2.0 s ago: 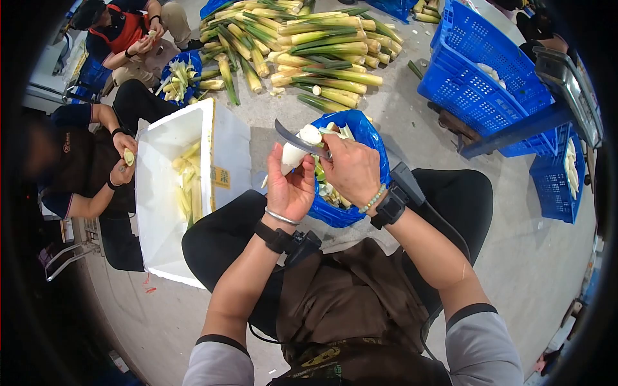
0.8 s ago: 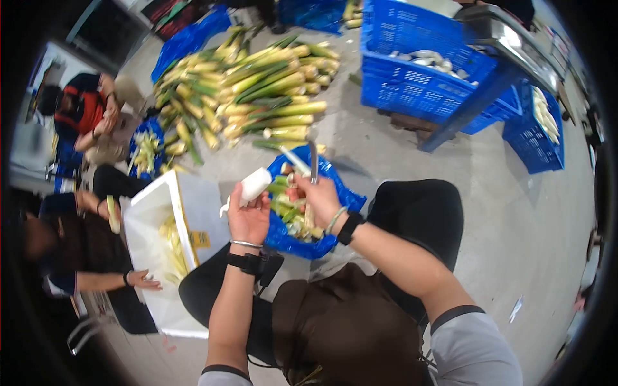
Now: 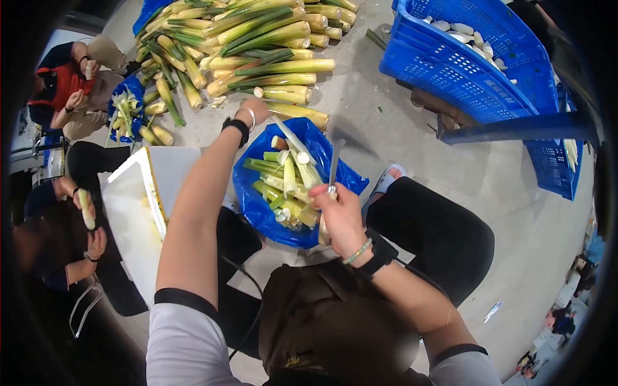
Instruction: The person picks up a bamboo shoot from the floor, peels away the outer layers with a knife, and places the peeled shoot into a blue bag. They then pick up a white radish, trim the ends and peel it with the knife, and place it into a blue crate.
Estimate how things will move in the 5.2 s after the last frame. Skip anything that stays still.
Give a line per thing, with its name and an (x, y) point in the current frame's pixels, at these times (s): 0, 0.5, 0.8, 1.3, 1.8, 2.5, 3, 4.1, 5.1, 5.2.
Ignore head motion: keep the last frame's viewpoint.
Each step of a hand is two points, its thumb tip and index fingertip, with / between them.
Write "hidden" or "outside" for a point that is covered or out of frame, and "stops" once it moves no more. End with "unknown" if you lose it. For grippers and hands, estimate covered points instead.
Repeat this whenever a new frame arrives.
curved knife with wooden handle: (332, 179) (318, 175) (319, 175) (314, 170) (256, 245) (269, 222) (285, 224) (190, 249) (221, 242) (226, 239)
long green-tipped bamboo shoot: (293, 112) (291, 113) (270, 108) (116, 209) (262, 264) (272, 256) (276, 259) (200, 263) (215, 253) (219, 244)
left hand: (271, 113)/(261, 113) (281, 104)/(281, 112) (266, 102)/(262, 108) (85, 188)/(101, 167) (276, 255)/(272, 252) (284, 249)/(280, 246) (288, 250)/(285, 249) (182, 265)/(206, 244) (194, 254)/(212, 229) (205, 248)/(219, 226)
right hand: (316, 197)/(315, 194) (310, 198)/(310, 194) (311, 197)/(311, 193) (297, 186)/(294, 190) (278, 251)/(284, 242) (289, 230)/(292, 226) (294, 233)/(301, 228) (192, 274)/(223, 269) (229, 282)/(238, 242) (233, 275)/(240, 236)

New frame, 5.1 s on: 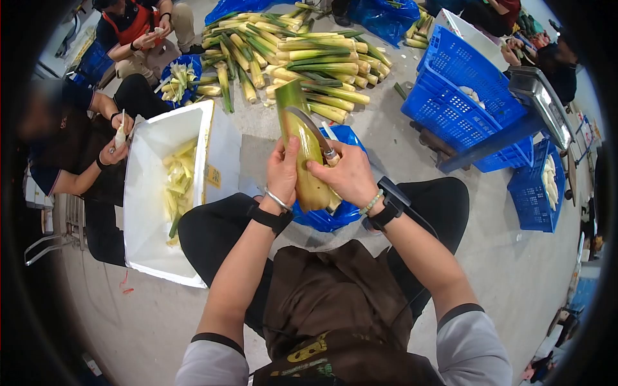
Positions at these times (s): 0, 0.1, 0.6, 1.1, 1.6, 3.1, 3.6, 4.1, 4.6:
curved knife with wooden handle: (317, 135) (316, 139) (335, 131) (354, 130) (344, 120) (358, 120) (361, 117) (359, 123) (360, 127)
long green-tipped bamboo shoot: (303, 147) (304, 146) (317, 156) (274, 145) (320, 135) (325, 148) (332, 142) (331, 143) (328, 152)
left hand: (292, 136)/(303, 135) (299, 139)/(304, 139) (311, 142)/(315, 149) (264, 144)/(286, 149) (327, 178)/(303, 139) (340, 190)/(325, 157) (332, 176)/(319, 158) (335, 183)/(319, 163) (334, 187)/(328, 175)
right hand: (311, 165)/(321, 147) (312, 165)/(321, 146) (332, 158)/(337, 157) (342, 153)/(346, 158) (326, 146)/(328, 143) (342, 147)/(342, 148) (346, 144)/(345, 133) (341, 150)/(344, 138) (341, 155)/(341, 146)

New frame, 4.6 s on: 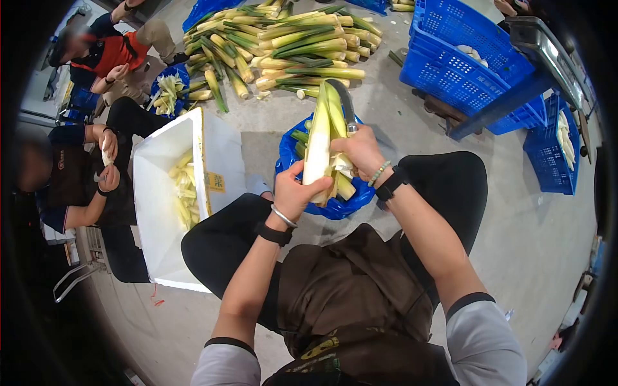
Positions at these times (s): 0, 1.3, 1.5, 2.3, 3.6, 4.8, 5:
curved knife with wooden handle: (349, 109) hidden hidden (330, 105) (313, 122) (313, 148) (314, 145)
long green-tipped bamboo shoot: (318, 142) (337, 157) (291, 154) (291, 152) (251, 163) (250, 149) (252, 157)
left hand: (329, 180)/(323, 166) (339, 191)/(335, 169) (299, 166)/(294, 147) (289, 145)/(296, 146) (231, 152)/(246, 154) (283, 157)/(273, 134) (289, 164)/(274, 140)
right hand: (332, 144)/(332, 132) (333, 146)/(341, 138) (357, 132)/(367, 132) (311, 132)/(313, 134) (301, 164)/(307, 149) (303, 150)/(307, 136) (308, 152)/(310, 135)

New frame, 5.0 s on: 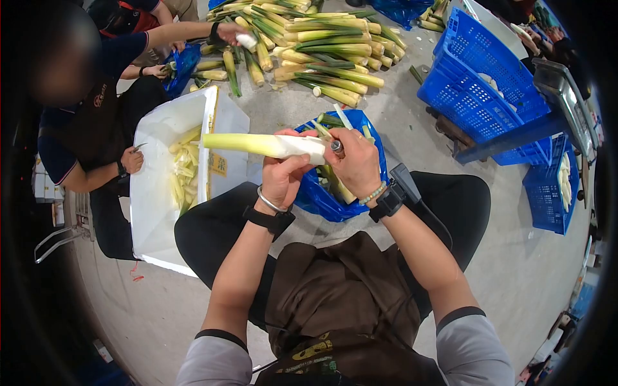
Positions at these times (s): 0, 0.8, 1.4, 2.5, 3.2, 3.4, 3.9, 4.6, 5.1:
curved knife with wooden handle: (334, 145) (378, 114) (362, 125) (348, 115) (368, 104) (364, 108) (378, 123) (346, 118) (354, 134)
long green-tipped bamboo shoot: (270, 146) (289, 160) (321, 159) (326, 163) (329, 165) (322, 165) (316, 167) (315, 153) (304, 164)
left hand: (308, 159)/(296, 133) (316, 167)/(301, 145) (325, 152)/(332, 153) (328, 173)/(330, 165) (320, 164)/(343, 169) (305, 160)/(339, 174) (301, 160)/(331, 164) (318, 159)/(315, 151) (296, 151)/(311, 143)
right hand: (327, 151)/(333, 134) (359, 126)/(358, 128) (348, 130)/(358, 139) (338, 146)/(335, 138) (345, 136)/(345, 130) (344, 136)/(347, 129) (366, 133)/(377, 127) (323, 138)/(325, 142) (342, 139)/(344, 132)

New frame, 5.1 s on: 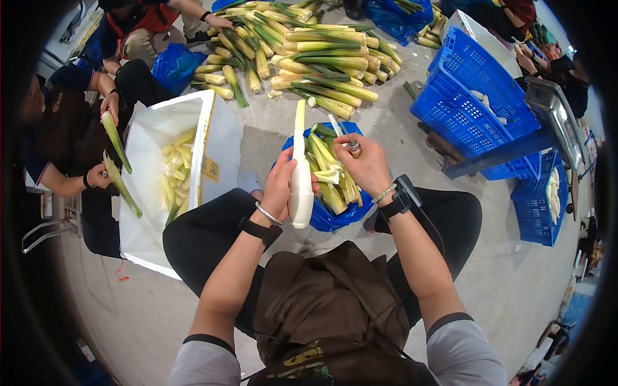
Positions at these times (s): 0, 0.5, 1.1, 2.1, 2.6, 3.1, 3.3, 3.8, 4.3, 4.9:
curved knife with wooden handle: (350, 145) (327, 154) (350, 130) (369, 151) (447, 133) (405, 129) (389, 161) (355, 163) (338, 163) (344, 163)
long green-tipped bamboo shoot: (300, 172) (309, 192) (312, 179) (323, 158) (429, 92) hidden hidden hidden hidden hidden
platform scale with post and display: (512, 151) (512, 151) (512, 151) (512, 151) (512, 151) (512, 151) (512, 151) (519, 149) (522, 161) (518, 166)
left hand: (293, 158)/(307, 152) (317, 179)/(325, 173) (326, 184)/(319, 175) (292, 140)/(305, 140) (358, 170)/(361, 172) (392, 168)/(397, 158) (400, 188)/(404, 175) (368, 176)/(368, 168) (354, 174)/(354, 167) (357, 182)/(352, 164)
right hand: (338, 149)/(340, 143) (332, 168)/(336, 170) (326, 162)/(321, 155) (358, 154)/(348, 163) (450, 109)/(436, 110) (392, 130)/(386, 146) (385, 149)/(379, 160) (523, 122)/(540, 144) (530, 142)/(543, 150) (483, 144)/(475, 140)

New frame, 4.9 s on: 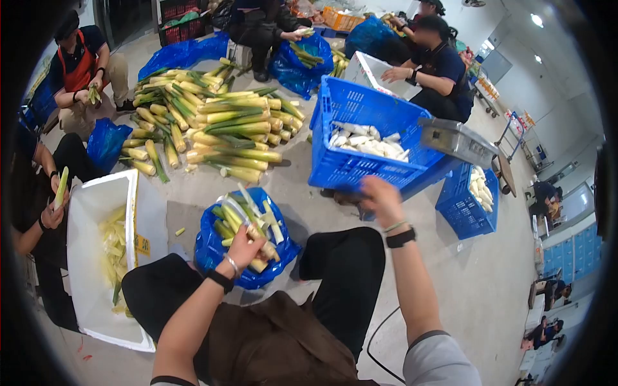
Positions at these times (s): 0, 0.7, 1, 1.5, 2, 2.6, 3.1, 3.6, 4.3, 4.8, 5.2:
curved knife with wooden handle: (249, 227) (290, 182) (286, 196) (290, 189) (269, 198) (250, 245) (239, 248) (242, 246) (233, 256) (247, 231) (248, 209)
thick green-tipped bamboo shoot: (240, 173) (240, 173) (243, 171) (237, 144) (206, 178) (221, 263) (230, 260) (237, 263) (232, 275) (210, 246) (221, 246)
left hand: (263, 241)/(257, 226) (218, 190)/(218, 185) (242, 180)/(249, 168) (239, 154)/(232, 140) (187, 197)/(179, 178) (223, 268)/(240, 264) (242, 272)/(232, 265) (247, 276)/(235, 269) (245, 281)/(239, 280) (201, 226)/(216, 229) (201, 221)/(226, 226)
right hand: (368, 180)/(363, 178) (286, 186)/(293, 179) (283, 205)/(290, 196) (287, 194)/(291, 191) (277, 172)/(251, 186) (234, 232)/(236, 247) (248, 256)/(252, 252) (250, 249)/(254, 248) (245, 257)/(248, 259) (236, 245)/(238, 250) (243, 221)/(250, 231)

